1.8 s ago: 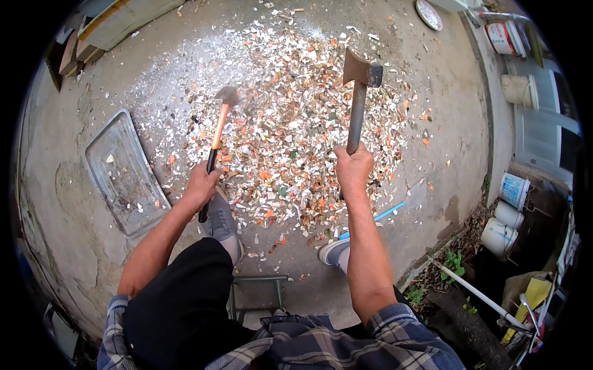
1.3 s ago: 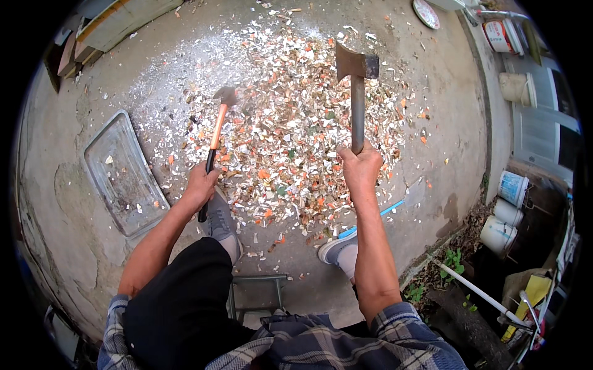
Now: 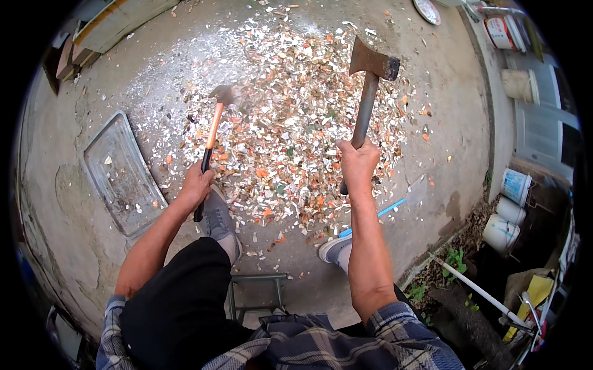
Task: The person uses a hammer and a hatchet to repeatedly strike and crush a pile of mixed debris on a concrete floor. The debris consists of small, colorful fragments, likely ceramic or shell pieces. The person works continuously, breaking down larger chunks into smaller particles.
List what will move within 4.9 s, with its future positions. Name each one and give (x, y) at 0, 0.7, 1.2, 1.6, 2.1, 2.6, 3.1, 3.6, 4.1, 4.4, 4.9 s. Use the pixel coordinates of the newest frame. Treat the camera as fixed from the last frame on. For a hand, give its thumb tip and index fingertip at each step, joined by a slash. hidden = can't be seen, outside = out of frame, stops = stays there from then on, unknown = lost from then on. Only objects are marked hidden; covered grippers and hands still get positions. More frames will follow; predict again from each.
rusty hatchet with gray metal handle: (365, 111) (346, 112) (363, 102) (348, 119) (344, 165) (377, 150) (368, 151) (359, 149) (347, 154) (385, 152) (375, 156)
right hand: (339, 140)/(345, 145) (332, 143)/(338, 143) (339, 135)/(348, 136) (335, 146)/(343, 151) (331, 189)/(335, 189) (350, 181)/(356, 183) (346, 184)/(352, 188) (343, 179)/(350, 181) (337, 179)/(341, 177) (353, 181)/(357, 183) (351, 187)/(357, 192)

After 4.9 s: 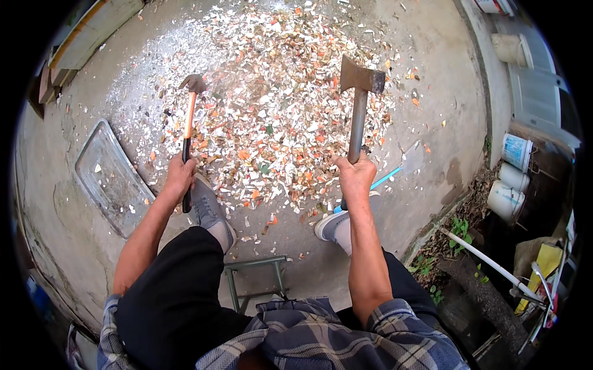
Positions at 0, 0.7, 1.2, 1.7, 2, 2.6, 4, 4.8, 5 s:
claw hammer with orange and black handle: (187, 134) (188, 134) (190, 133) (189, 133) (188, 134) (188, 134) (247, 275) (295, 267) (287, 258)
rusty hatchet with gray metal handle: (358, 123) (358, 115) (333, 104) (332, 120) (357, 98) (354, 99) (305, 225) (301, 215) (299, 216)
left hand: (196, 162)/(194, 163) (195, 163)/(193, 164) (197, 162)/(196, 162) (197, 160)/(195, 160) (196, 161)/(195, 162) (196, 162)/(195, 161) (251, 279)/(258, 284) (292, 284)/(284, 288) (298, 271)/(291, 276)
right hand: (336, 158)/(344, 163) (330, 152)/(338, 156) (321, 138)/(328, 137) (324, 151)/(330, 153) (329, 133)/(334, 134) (330, 135)/(337, 136) (292, 226)/(293, 227) (283, 214)/(282, 213) (292, 214)/(292, 218)

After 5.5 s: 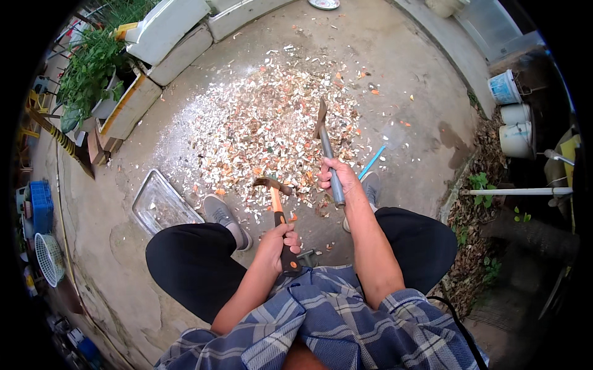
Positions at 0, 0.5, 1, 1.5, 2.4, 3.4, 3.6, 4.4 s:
claw hammer with orange and black handle: (279, 215) (267, 210) (270, 211) (266, 211) (271, 212) (272, 208) (271, 208) (264, 209)
rusty hatchet with gray metal handle: (328, 151) (318, 123) (316, 114) (316, 99) (311, 125) (319, 112) (320, 104) (336, 88)
left hand: (292, 225)/(289, 228) (281, 224)/(276, 228) (283, 226)/(280, 229) (280, 227)/(276, 230) (283, 227)/(279, 231) (286, 224)/(281, 227) (286, 224)/(280, 228) (280, 225)/(276, 229)
right hand: (326, 158)/(326, 164) (317, 133)/(320, 143) (313, 129)/(316, 142) (313, 115)/(316, 128) (314, 141)/(318, 157) (318, 123)/(320, 135) (320, 115)/(323, 128) (333, 110)/(339, 114)

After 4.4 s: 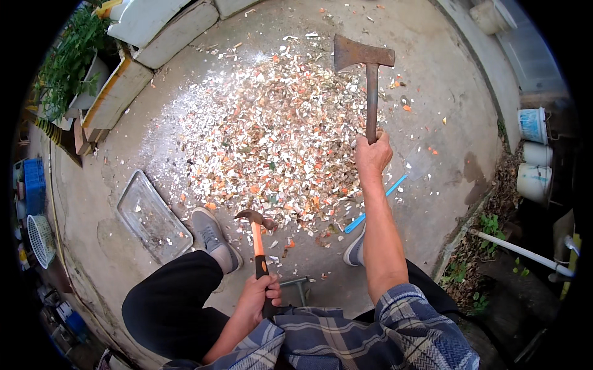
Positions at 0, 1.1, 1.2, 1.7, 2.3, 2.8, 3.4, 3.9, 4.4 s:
claw hammer with orange and black handle: (259, 254) (260, 255) (259, 255) (261, 247) (258, 237) (254, 170) (263, 124) (248, 103) (251, 127)
rusty hatchet with gray metal handle: (372, 104) (337, 125) (336, 124) (350, 130) (334, 127) (326, 104) (314, 117) (304, 102) (290, 105)
left hand: (276, 276)/(271, 280) (274, 276)/(270, 280) (274, 276)/(270, 279) (273, 272)/(269, 274) (270, 262)/(265, 265) (274, 197)/(269, 201) (272, 141)/(266, 145) (262, 121)/(259, 125) (269, 144)/(267, 150)
right hand: (362, 133)/(369, 138) (337, 150)/(342, 152) (337, 149)/(342, 152) (343, 152)/(345, 156) (331, 150)/(334, 152) (324, 134)/(327, 137) (314, 147)/(317, 149) (304, 133)/(308, 134) (292, 130)/(297, 132)

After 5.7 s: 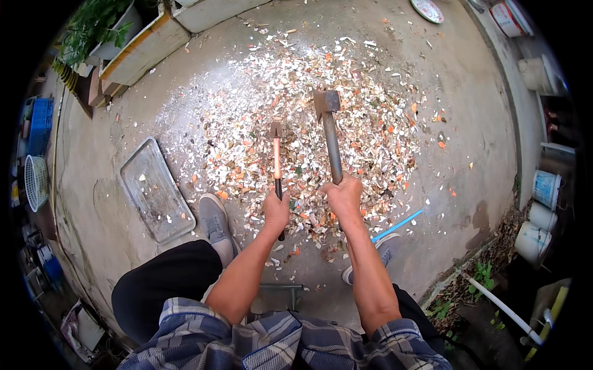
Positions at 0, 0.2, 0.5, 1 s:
claw hammer with orange and black handle: (278, 176) (281, 175) (263, 177) (274, 183)
rusty hatchet with gray metal handle: (333, 148) (335, 129) (323, 131) (320, 169)
left hand: (290, 193)/(285, 198) (296, 192)/(291, 196) (280, 188)/(275, 192) (287, 196)/(283, 200)
right hand: (329, 183)/(334, 184) (328, 162)/(332, 161) (323, 163)/(327, 163) (320, 201)/(324, 202)

